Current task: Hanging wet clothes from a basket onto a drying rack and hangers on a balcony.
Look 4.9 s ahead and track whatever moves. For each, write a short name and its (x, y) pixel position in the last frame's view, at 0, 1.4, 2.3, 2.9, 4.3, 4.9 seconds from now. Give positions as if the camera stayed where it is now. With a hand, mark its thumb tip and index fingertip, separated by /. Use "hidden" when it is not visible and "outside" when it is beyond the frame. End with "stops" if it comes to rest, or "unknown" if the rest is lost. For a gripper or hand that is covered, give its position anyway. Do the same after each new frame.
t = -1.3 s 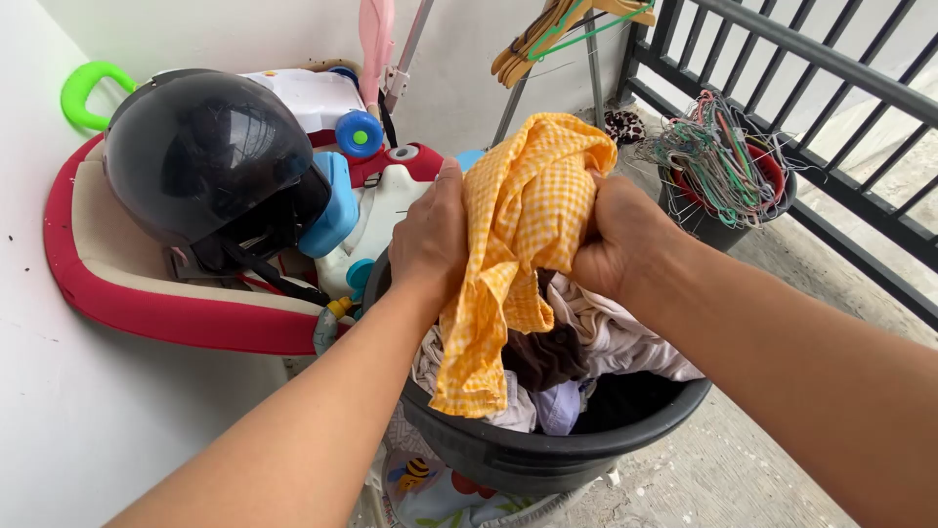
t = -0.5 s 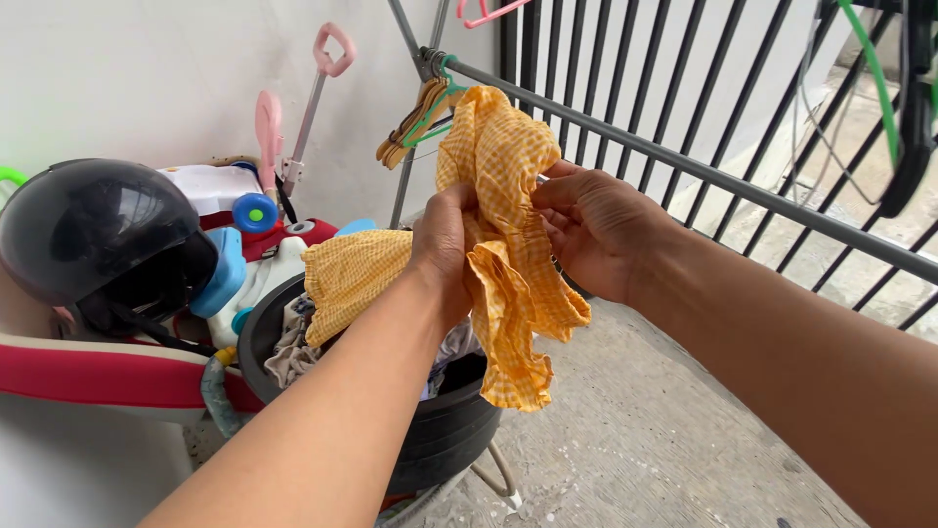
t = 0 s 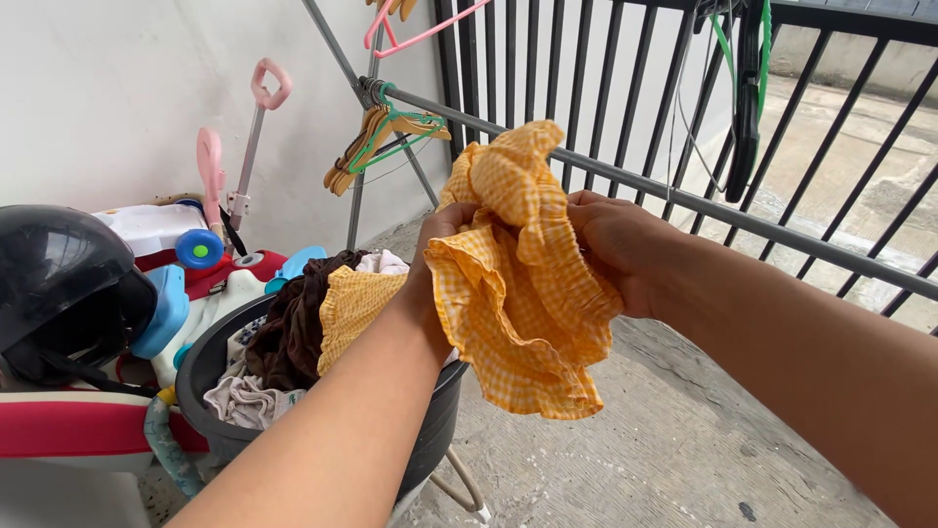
yellow checkered pants: (513, 279) (579, 338) (620, 387) (770, 460) outside outside
left hand: (483, 199)/(528, 195) (566, 225)/(580, 231) (591, 273)/(598, 287) (681, 335)/(672, 348) outside outside
right hand: (548, 203)/(538, 222) (656, 328)/(658, 286) (746, 352)/(730, 334) (902, 388)/(859, 384) outside outside

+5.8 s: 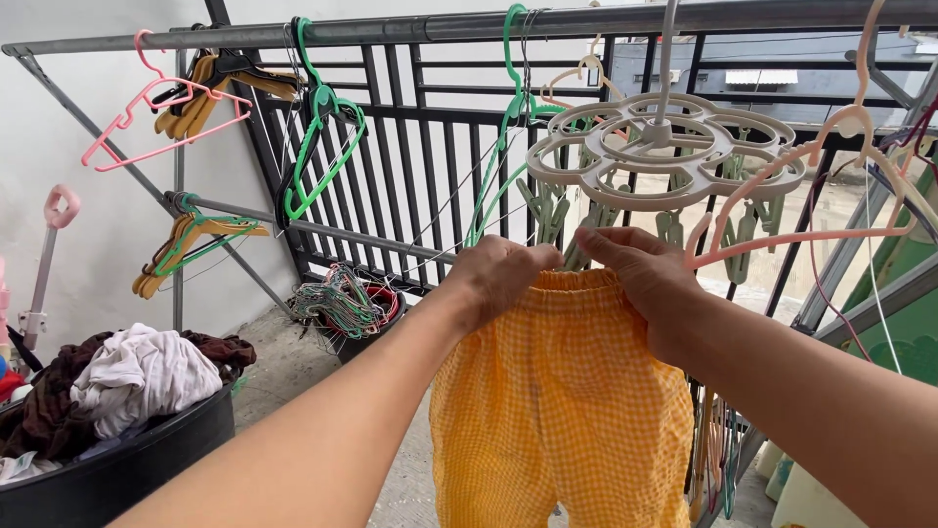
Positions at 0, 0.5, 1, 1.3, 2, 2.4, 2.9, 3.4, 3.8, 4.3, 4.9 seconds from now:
yellow checkered pants: (560, 399) (556, 403) (541, 414) (531, 410) (585, 398) (610, 389) (552, 368) (481, 357) (403, 320) (373, 301) (358, 282)
round gray clip hanger: (660, 144) (656, 155) (658, 161) (630, 158) (670, 152) (671, 150) (657, 153) (524, 140) (477, 127) (474, 132) (501, 134)
green plastic hanger with wire hangers: (506, 154) (506, 154) (506, 154) (506, 154) (506, 154) (533, 179) (512, 173) (411, 122) (343, 121) (326, 126) (321, 133)
green plastic hanger: (327, 147) (327, 147) (327, 147) (327, 147) (327, 147) (327, 147) (327, 147) (327, 147) (296, 133) (284, 123) (264, 128)
black plastic hanger: (300, 147) (300, 147) (300, 147) (300, 147) (300, 147) (300, 147) (300, 147) (300, 147) (272, 135) (260, 129) (241, 118)
left hand: (555, 254)/(549, 275) (561, 300)/(544, 302) (538, 321)/(531, 309) (543, 294)/(532, 290) (491, 209)/(451, 159) (522, 194)/(526, 238) (516, 182)/(527, 235) (409, 165)/(414, 206) (333, 153)/(347, 190) (296, 157)/(311, 192) (279, 184)/(252, 139)
right hand: (582, 234)/(585, 244) (577, 255)/(591, 250) (578, 233)/(569, 249) (571, 238)/(568, 249) (574, 258)/(576, 240) (569, 247)/(565, 230) (532, 227)/(525, 223) (440, 224)/(437, 213) (386, 204)/(389, 189) (359, 180)/(372, 170) (378, 171)/(401, 157)

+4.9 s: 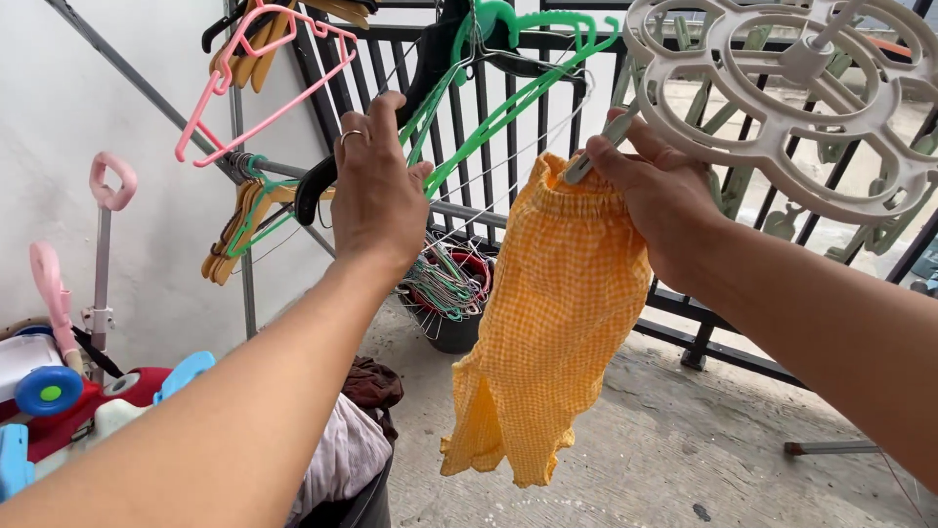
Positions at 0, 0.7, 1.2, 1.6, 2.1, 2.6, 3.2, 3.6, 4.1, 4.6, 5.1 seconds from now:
yellow checkered pants: (550, 308) (697, 426) (701, 406) (696, 379) (724, 376) (691, 389) (610, 363) (554, 354) (538, 362) (533, 333) (533, 333)
round gray clip hanger: (803, 81) (906, 79) (814, 61) (783, 100) (766, 89) (764, 109) (655, 97) (612, 76) (635, 59) (626, 93) (626, 93)
green plastic hanger: (447, 88) (515, 92) stops
black plastic hanger: (425, 73) (512, 91) stops
left hand: (422, 167)/(395, 101) (636, 159)/(608, 131) (661, 181)/(617, 179) (691, 115)/(645, 99) (765, 37)/(742, 11) outside outside outside (550, 99)/(549, 92) (491, 221)/(492, 195) (359, 374)/(357, 344)
right hand: (594, 147)/(606, 118) (721, 281)/(749, 199) (829, 268)/(790, 285) (910, 131)/(909, 85) (829, 104)/(825, 21) (787, 94)/outside (635, 84)/(614, 16) (594, 79)/(570, 3) (560, 147)/(558, 67) (566, 284)/(540, 220) (426, 410)/(418, 333)

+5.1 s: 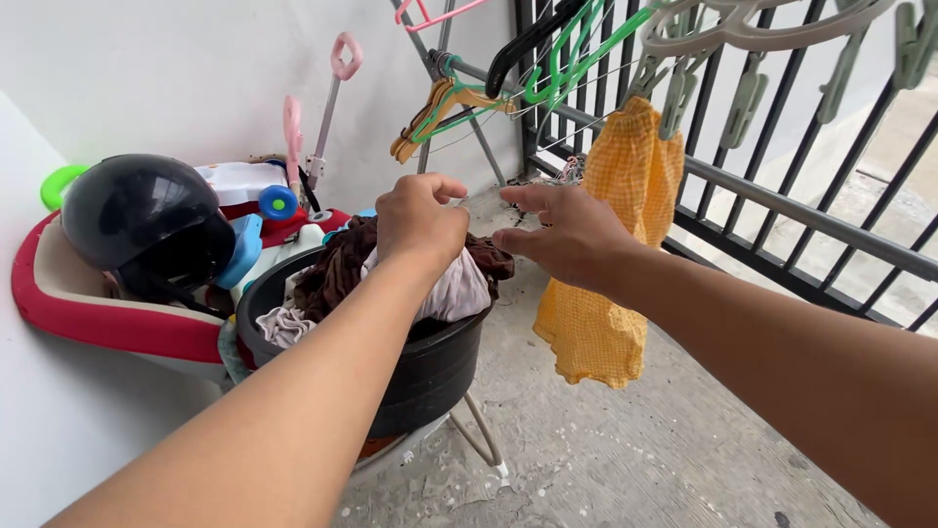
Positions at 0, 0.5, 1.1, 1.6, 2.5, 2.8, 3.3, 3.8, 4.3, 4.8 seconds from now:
pale pink top: (447, 286) (447, 286) (447, 286) (445, 268) (372, 211) (391, 225) (425, 223) (496, 278) (526, 280) (420, 230)
dark brown garment: (340, 264) (340, 264) (340, 264) (340, 264) (359, 266) (346, 263) (368, 268) (381, 309) stops
beige garment: (286, 326) (286, 326) (323, 328) (311, 293) (303, 328) stops
left hand: (455, 212)/(460, 193) (369, 277)/(364, 261) (352, 345)/(337, 337) (334, 265)/(328, 264) (301, 205)/(285, 195) (325, 220)/(308, 210) (372, 275)/(356, 236) (359, 169)/(349, 188) (348, 158)/(375, 166) (235, 75)/(253, 61)
right hand: (493, 241)/(506, 195) (398, 271)/(412, 252) (419, 285)/(415, 282) (438, 290)/(450, 289) (372, 156)/(377, 157) (373, 166)/(374, 174) (425, 127)/(414, 148) (475, 178)/(465, 175) (527, 248)/(534, 171) (426, 136)/(439, 130)

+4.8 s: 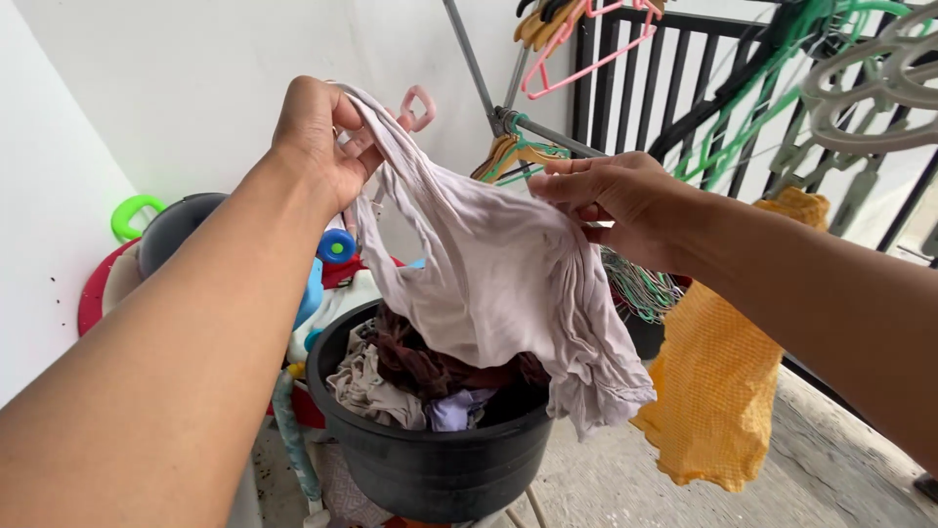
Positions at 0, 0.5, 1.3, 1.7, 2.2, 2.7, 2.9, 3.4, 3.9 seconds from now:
pale pink top: (506, 279) (472, 256) (410, 258) (445, 272) (410, 228) (436, 240) (434, 254) (404, 251) (430, 221)
left hand: (347, 121)/(363, 108) (378, 142)/(395, 87) (326, 220)/(327, 226) (409, 249)/(433, 250) (378, 153)/(393, 158) (264, 170)/(237, 183) (249, 139)/(309, 180) (337, 102)/(366, 130) (255, 166)/(255, 144)
right hand: (536, 188)/(543, 181) (445, 162)/(441, 147) (382, 89)/(377, 122) (423, 104)/(409, 122) (438, 144)/(442, 160) (534, 110)/(539, 130) (493, 122)/(497, 158) (444, 182)/(450, 194) (540, 105)/(535, 90)

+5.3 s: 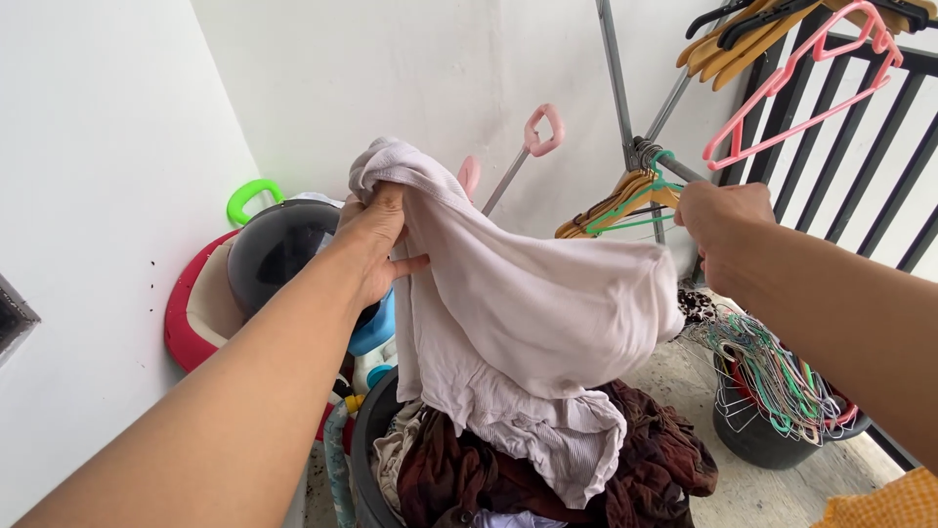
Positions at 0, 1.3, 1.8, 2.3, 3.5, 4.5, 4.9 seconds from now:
pale pink top: (520, 315) (506, 366) (512, 378) (506, 378) (527, 392) (544, 382) (528, 332)
pink plastic hanger: (806, 81) (798, 63) (820, 64) (815, 48) (404, 237) (494, 228) (518, 243)
left hand: (411, 160)/(394, 181) (448, 203)/(439, 205) (444, 220)/(469, 200) (467, 196)/(471, 188) (450, 206)/(480, 243) (505, 264)/(516, 263) (456, 158)/(480, 157)
right hand: (680, 220)/(691, 223) (722, 127)/(751, 127) (752, 114)/(742, 124) (738, 115)/(731, 122) (547, 343)/(515, 297) (530, 234)/(532, 231) (508, 240)/(522, 247)

